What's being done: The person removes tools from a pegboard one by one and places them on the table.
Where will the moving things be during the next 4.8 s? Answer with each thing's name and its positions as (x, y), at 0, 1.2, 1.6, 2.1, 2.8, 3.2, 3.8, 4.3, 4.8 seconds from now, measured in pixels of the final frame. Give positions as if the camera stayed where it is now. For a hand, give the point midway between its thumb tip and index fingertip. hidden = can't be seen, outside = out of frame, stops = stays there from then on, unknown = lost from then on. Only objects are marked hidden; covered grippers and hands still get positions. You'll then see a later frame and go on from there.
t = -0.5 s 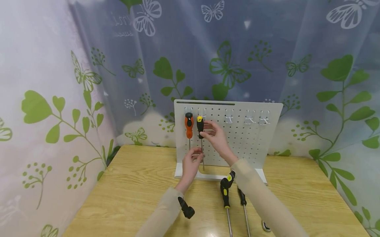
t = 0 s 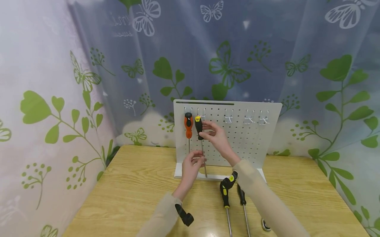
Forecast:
black screwdriver with yellow cap: (202, 144) (207, 161) (207, 172) (208, 184) (209, 199) (207, 205) (205, 208) (202, 208) (202, 208)
left hand: (203, 153) (207, 168) (207, 179) (208, 189) (209, 202) (208, 210) (205, 213) (202, 211) (201, 210)
right hand: (200, 127) (207, 138) (206, 147) (207, 157) (208, 171) (207, 178) (205, 182) stops

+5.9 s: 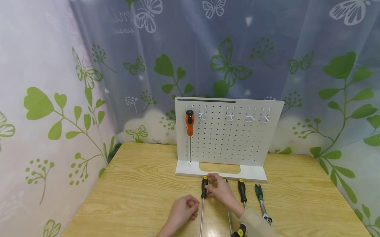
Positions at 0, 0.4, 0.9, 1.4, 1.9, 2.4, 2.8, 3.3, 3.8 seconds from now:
left hand: (199, 201) (195, 194) (192, 173) (188, 152) (190, 147) (192, 149) (192, 149) (193, 152) (190, 155)
right hand: (206, 178) (208, 170) (209, 157) (206, 144) (200, 133) (193, 122) (192, 122) (192, 123) (191, 126)

